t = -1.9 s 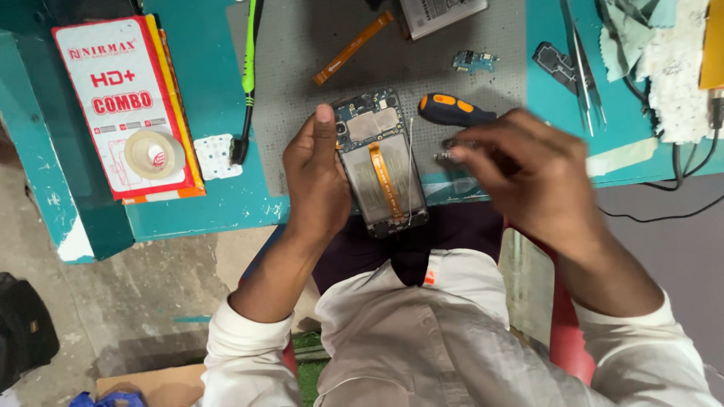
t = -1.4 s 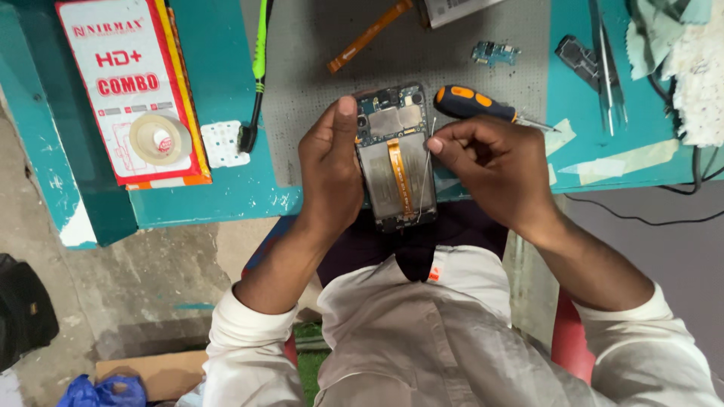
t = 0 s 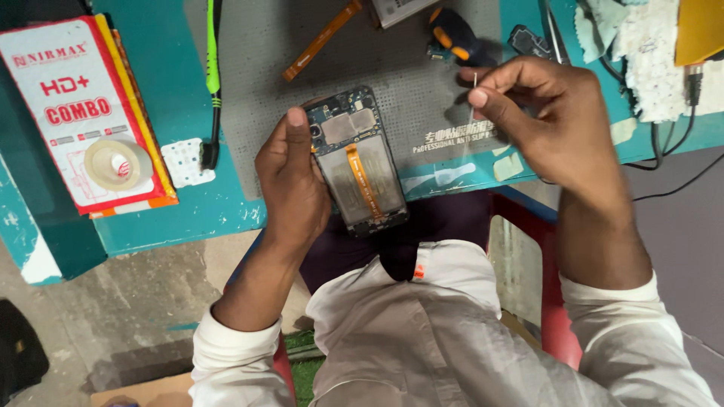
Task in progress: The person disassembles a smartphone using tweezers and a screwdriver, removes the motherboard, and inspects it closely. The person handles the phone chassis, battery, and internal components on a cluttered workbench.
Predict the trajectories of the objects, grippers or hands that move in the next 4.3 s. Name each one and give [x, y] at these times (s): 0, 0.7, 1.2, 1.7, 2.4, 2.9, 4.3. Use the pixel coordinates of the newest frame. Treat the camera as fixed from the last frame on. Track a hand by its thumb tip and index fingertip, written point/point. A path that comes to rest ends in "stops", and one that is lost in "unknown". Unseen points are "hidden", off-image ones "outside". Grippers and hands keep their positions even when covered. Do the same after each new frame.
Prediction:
smartphone chassis with orange flex cable: [356, 162] [357, 163] [369, 163] [387, 157] [376, 146] [365, 123] [360, 136]
phone motherboard: [343, 121] [345, 120] [357, 118] [376, 108] [368, 95] [357, 70] [437, 38]
thin white antenna cable: [469, 124] [520, 127] [523, 97] [526, 64] stops
screwdriver with dark blue and orange handle: [464, 42] [489, 24] outside stops
left hand: [291, 114]/[331, 113] [293, 115]/[333, 109] [312, 113]/[347, 118] [330, 95]/[367, 101] [322, 78]/[365, 70] [305, 58]/[343, 45] [307, 90]/[340, 71]
right hand: [472, 94]/[475, 98] [516, 76]/[531, 77] [532, 91]/[538, 89] [433, 154]/[428, 125] [418, 121]/[409, 111] [405, 101]/[403, 65] [468, 48]/[461, 56]

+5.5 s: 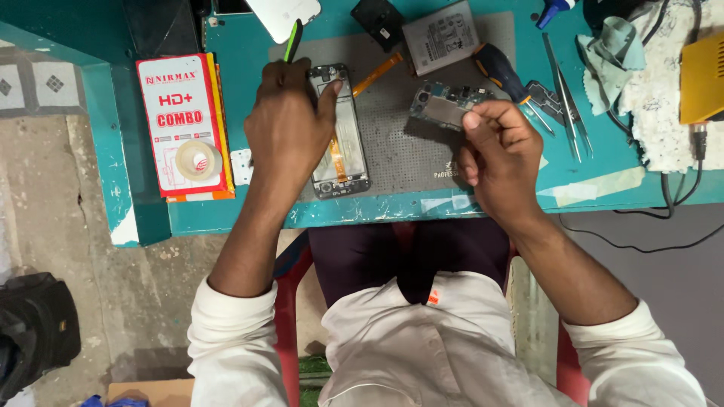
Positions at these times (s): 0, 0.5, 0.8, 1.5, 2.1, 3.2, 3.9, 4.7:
phone motherboard: [448, 107] [441, 115] [427, 136] [413, 154] [411, 154] [411, 153] [424, 158] [424, 157]
left hand: [334, 84]/[303, 63] [384, 138]/[382, 104] [405, 160]/[400, 118] [381, 165]/[404, 126] [380, 162]/[404, 126] [385, 162]/[405, 127] [409, 170]/[422, 143] [409, 170]/[424, 145]
right hand: [473, 119]/[473, 119] [462, 128]/[462, 126] [454, 153]/[463, 144] [423, 185]/[431, 176] [421, 188]/[430, 172] [417, 184]/[428, 160] [440, 167]/[451, 147] [440, 162]/[446, 144]

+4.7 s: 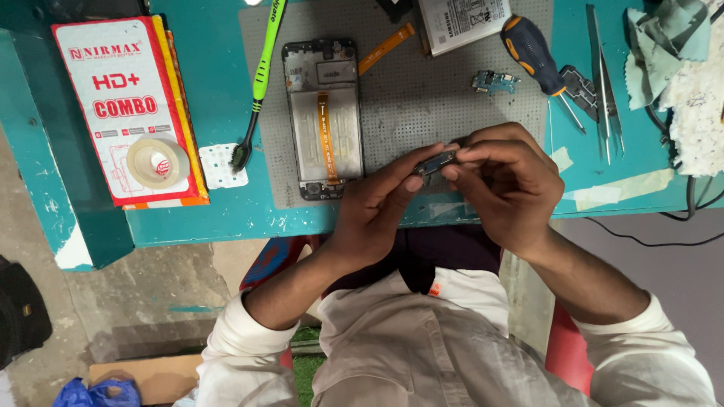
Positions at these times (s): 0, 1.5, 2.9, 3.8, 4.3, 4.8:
phone motherboard: [436, 164] [431, 160] [447, 171] [434, 139] [443, 151] [441, 153]
left hand: [418, 184]/[436, 149] [415, 182]/[429, 142] [414, 186]/[434, 157] [408, 179]/[407, 132] [412, 192]/[415, 152] [414, 190]/[417, 154]
right hand: [452, 167]/[463, 149] [441, 173]/[453, 158] [479, 165]/[462, 158] [458, 167]/[475, 146] [442, 183]/[459, 166] [440, 181]/[453, 165]

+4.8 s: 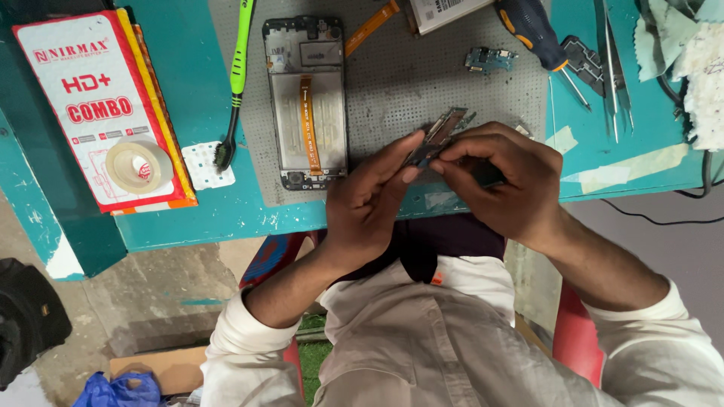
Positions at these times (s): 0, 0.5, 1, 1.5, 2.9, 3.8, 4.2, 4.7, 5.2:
left hand: [410, 179]/[412, 140] [407, 173]/[409, 132] [412, 172]/[416, 133] [410, 170]/[413, 133] [408, 184]/[423, 154] [405, 178]/[411, 143] [406, 176]/[406, 140] [411, 180]/[416, 145] [412, 182]/[420, 149]
right hand: [437, 168]/[451, 151] [434, 166]/[448, 149] [440, 162]/[440, 154] [440, 159]/[440, 155] [445, 163]/[436, 160] [433, 162]/[439, 157] [440, 165]/[433, 160] [428, 169]/[437, 159] [431, 167]/[441, 159]

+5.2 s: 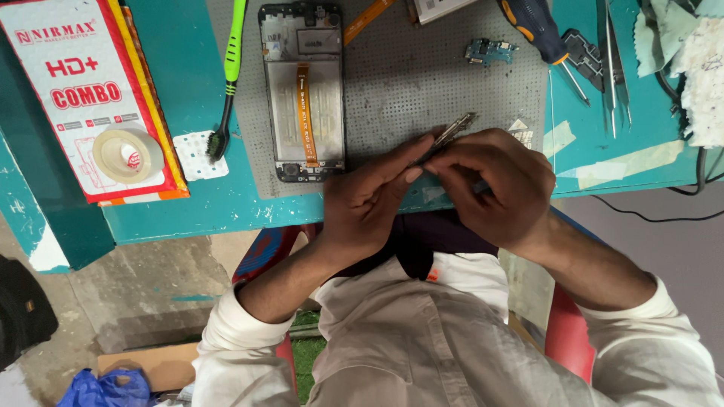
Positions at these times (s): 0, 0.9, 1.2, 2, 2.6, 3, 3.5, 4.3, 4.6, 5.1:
phone motherboard: [446, 138] [437, 140] [436, 132] [429, 101] [419, 93] [414, 89] [399, 55] [385, 55] [387, 55] [386, 69]
left hand: [415, 178]/[424, 146] [413, 169]/[419, 136] [413, 164]/[419, 128] [401, 136]/[407, 103] [395, 131]/[393, 99] [391, 129]/[390, 95] [372, 100]/[372, 53] [364, 102]/[367, 56] [363, 108]/[366, 60] [370, 118]/[371, 80]
right hand: [435, 164]/[445, 155] [435, 170]/[440, 158] [430, 166]/[436, 152] [420, 136]/[430, 121] [425, 149]/[433, 118] [422, 143]/[428, 115] [411, 97]/[420, 67] [401, 109]/[398, 83] [402, 107]/[395, 81] [399, 113]/[390, 91]

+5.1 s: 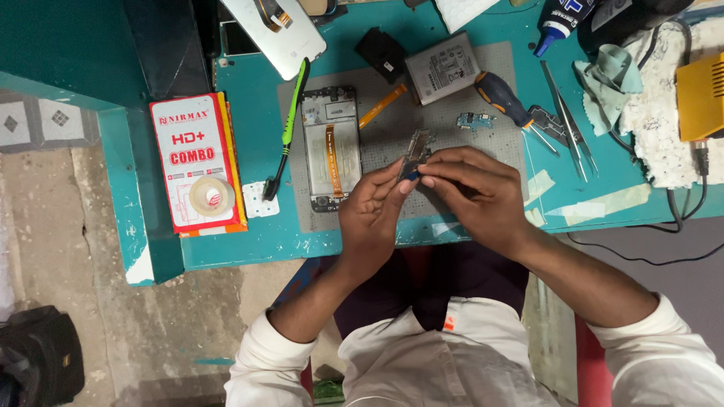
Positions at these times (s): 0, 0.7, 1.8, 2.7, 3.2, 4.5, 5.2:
right hand: [427, 183]/[420, 167] [429, 183]/[425, 172] [430, 182]/[432, 163] [426, 186]/[426, 173] [429, 185]/[431, 176] [425, 188]/[429, 174] [427, 187]/[436, 180]

